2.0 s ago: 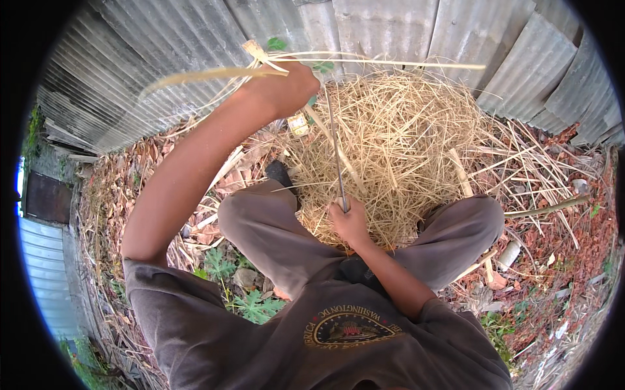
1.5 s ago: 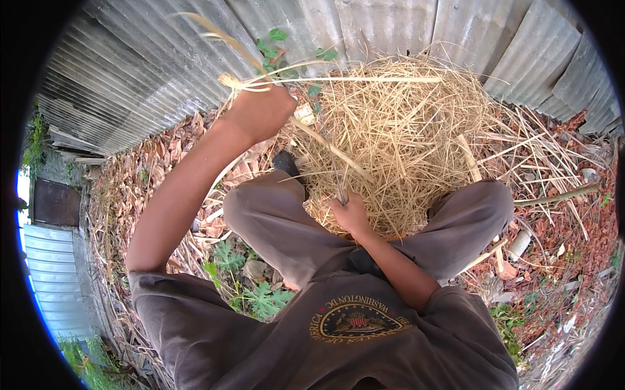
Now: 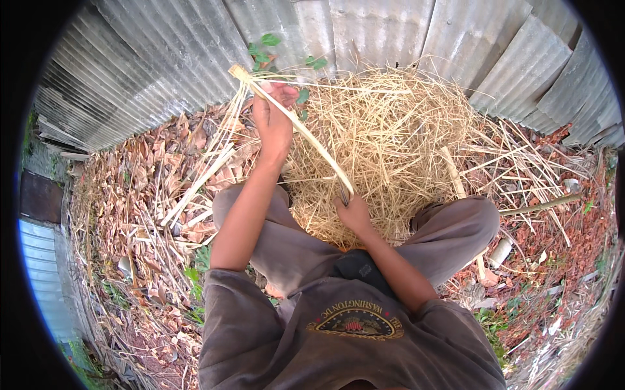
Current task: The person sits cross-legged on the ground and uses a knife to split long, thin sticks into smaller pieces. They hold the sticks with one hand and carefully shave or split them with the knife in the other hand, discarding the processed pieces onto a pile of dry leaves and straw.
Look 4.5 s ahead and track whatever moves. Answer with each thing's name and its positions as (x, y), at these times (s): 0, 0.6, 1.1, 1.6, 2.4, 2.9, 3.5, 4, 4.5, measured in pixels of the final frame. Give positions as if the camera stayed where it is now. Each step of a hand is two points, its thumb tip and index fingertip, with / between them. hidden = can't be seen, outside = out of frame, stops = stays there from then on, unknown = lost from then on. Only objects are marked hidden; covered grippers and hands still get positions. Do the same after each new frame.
bamboo stick with peeled strands: (298, 124) (270, 96) (284, 98) (279, 107) (279, 109) (277, 111) stops
long-bladed knife: (341, 188) (307, 134) (316, 127) (325, 165) (326, 166) (310, 134) (313, 150) (324, 166) (314, 134)
left hand: (266, 82)/(280, 89) (232, 40)/(254, 60) (256, 48)/(276, 68) (247, 52)/(265, 70) (242, 56)/(261, 73) (243, 53)/(262, 68) (225, 59)/(248, 75) (227, 61)/(249, 76) (236, 55)/(259, 74)
right hand: (337, 197)/(344, 202) (306, 161)/(312, 172) (319, 158)/(324, 171) (324, 186)/(332, 197) (330, 194)/(334, 201) (315, 171)/(324, 182) (320, 183)/(327, 188) (333, 203)/(336, 207) (322, 183)/(327, 188)

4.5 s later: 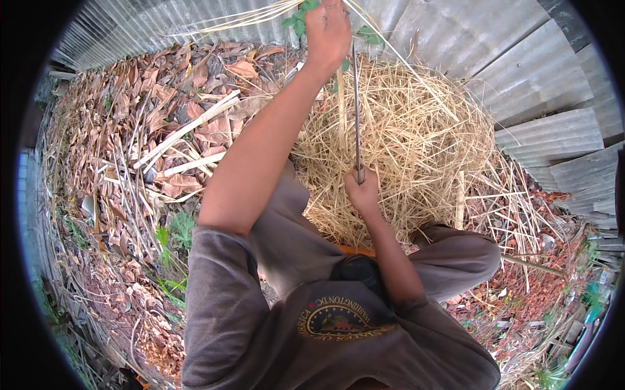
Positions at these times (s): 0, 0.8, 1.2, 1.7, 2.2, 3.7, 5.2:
bamboo stick with peeled strands: (340, 83) (337, 76) (340, 72) (344, 65) (341, 55) (321, 73) (325, 72)
long-bladed knife: (357, 117) (372, 143) (355, 121) (360, 127) (357, 127) (321, 118) (330, 125)
left hand: outside/(339, 28) outside outside outside/(372, 16) outside/(355, 7) outside/(298, 20) (296, 1)/(312, 19)
right hand: (347, 174)/(352, 182) (360, 194)/(364, 199) (338, 175)/(343, 182) (346, 178)/(349, 187) (343, 182)/(348, 190) (311, 165)/(315, 174) (321, 163)/(322, 173)

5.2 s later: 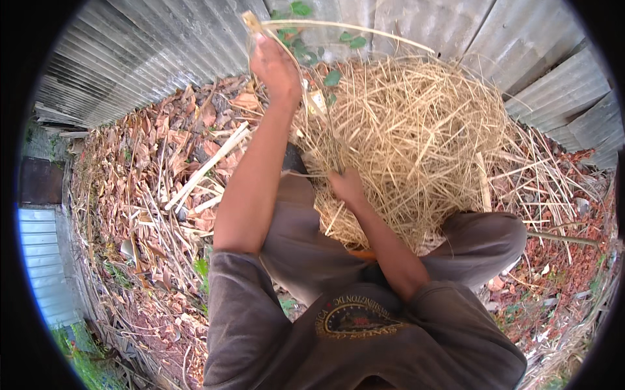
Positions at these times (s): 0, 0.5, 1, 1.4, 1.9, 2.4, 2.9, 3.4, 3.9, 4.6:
bamboo stick with peeled strands: (305, 96) (313, 106) (321, 112) (311, 109) (307, 113) (313, 112) (309, 115) (311, 117) (307, 105) (281, 96)
long-bladed knife: (333, 139) (347, 146) (350, 160) (353, 158) (364, 102) (349, 148) (353, 174) (351, 144) (361, 173) (364, 172)
left hand: (257, 38)/(278, 50) (271, 31)/(298, 36) (289, 27)/(305, 49) (276, 30)/(295, 48) (275, 32)/(294, 49) (286, 26)/(302, 47) (278, 33)/(296, 52) (285, 26)/(303, 47) (268, 26)/(286, 39) (220, 27)/(253, 43)
right hand: (333, 177)/(336, 187) (362, 184)/(369, 184) (353, 188)/(356, 196) (354, 184)/(360, 193) (355, 159)/(364, 172) (365, 178)/(371, 189) (360, 196)/(365, 204) (360, 189)/(364, 195) (373, 197)/(383, 205) (373, 201)/(380, 205)

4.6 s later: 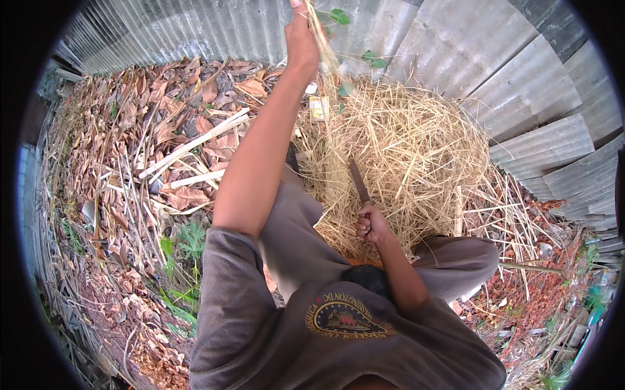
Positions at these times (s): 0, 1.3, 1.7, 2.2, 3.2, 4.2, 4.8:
bamboo stick with peeled strands: (322, 88) (302, 97) (306, 99) (303, 101) (308, 100) (322, 94) (324, 83)
long-bladed knife: (358, 181) (295, 141) (307, 149) (315, 154) (321, 131) (340, 165) (338, 139)
left hand: (294, 3)/(316, 31) (277, 71)/(271, 68) (272, 69)/(264, 67) (280, 47)/(276, 53) (282, 68)/(279, 60) (282, 39)/(283, 46) (299, 29)/(301, 50)
right hand: (361, 210)/(367, 215) (290, 169)/(295, 178) (294, 168)/(296, 174) (309, 166)/(308, 168) (317, 173)/(319, 182) (333, 186)/(335, 195) (324, 179)/(326, 186)

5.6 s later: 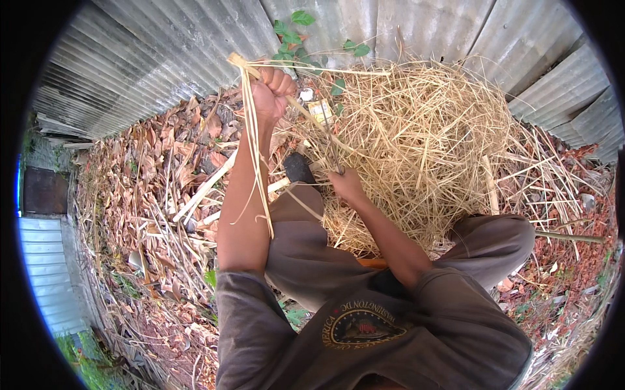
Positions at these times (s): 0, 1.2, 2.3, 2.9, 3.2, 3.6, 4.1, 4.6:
bamboo stick with peeled strands: (299, 107) (296, 110) (300, 104) (306, 102) (306, 103) (310, 101) (306, 98) (307, 96)
long-bladed knife: (331, 141) (314, 141) (340, 151) (325, 129) (321, 132) (338, 142) (337, 135) (327, 130)
right hand: (328, 168)/(332, 177) (311, 171)/(315, 179) (335, 178)/(337, 187) (323, 172)/(326, 181) (319, 169)/(323, 179) (331, 168)/(336, 178) (338, 172)/(342, 181) (341, 180)/(344, 188)

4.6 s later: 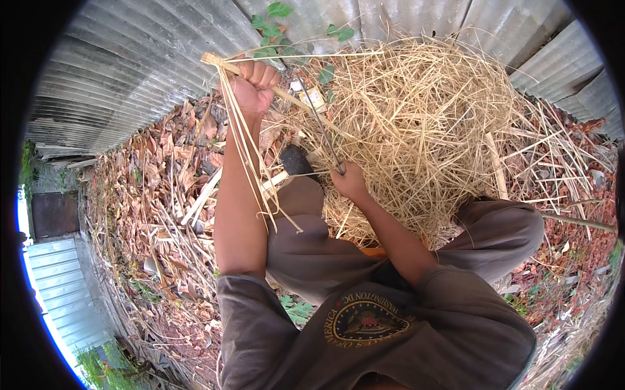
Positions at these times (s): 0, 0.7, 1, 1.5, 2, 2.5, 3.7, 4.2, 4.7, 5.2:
bamboo stick with peeled strands: (285, 96) (277, 107) (274, 106) (274, 102) (270, 109) (275, 105) (301, 102) (291, 100) (275, 106) (275, 107)
long-bladed knife: (319, 124) (306, 141) (292, 116) (299, 113) (298, 131) (301, 115) (357, 165) (339, 138) (317, 134) (348, 160)
left hand: (239, 60)/(241, 84) (223, 81)/(229, 93) (223, 84)/(226, 96) (231, 73)/(231, 94) (218, 80)/(222, 100) (228, 71)/(230, 93) (259, 54)/(277, 53) (228, 61)/(259, 71) (211, 81)/(241, 86) (206, 86)/(236, 88)
right hand: (338, 173)/(342, 181) (309, 172)/(317, 178) (303, 171)/(309, 174) (308, 164)/(315, 171) (308, 173)/(315, 178) (319, 165)/(326, 172) (359, 183)/(364, 190) (344, 168)/(351, 178) (335, 176)/(343, 182) (341, 178)/(346, 183)

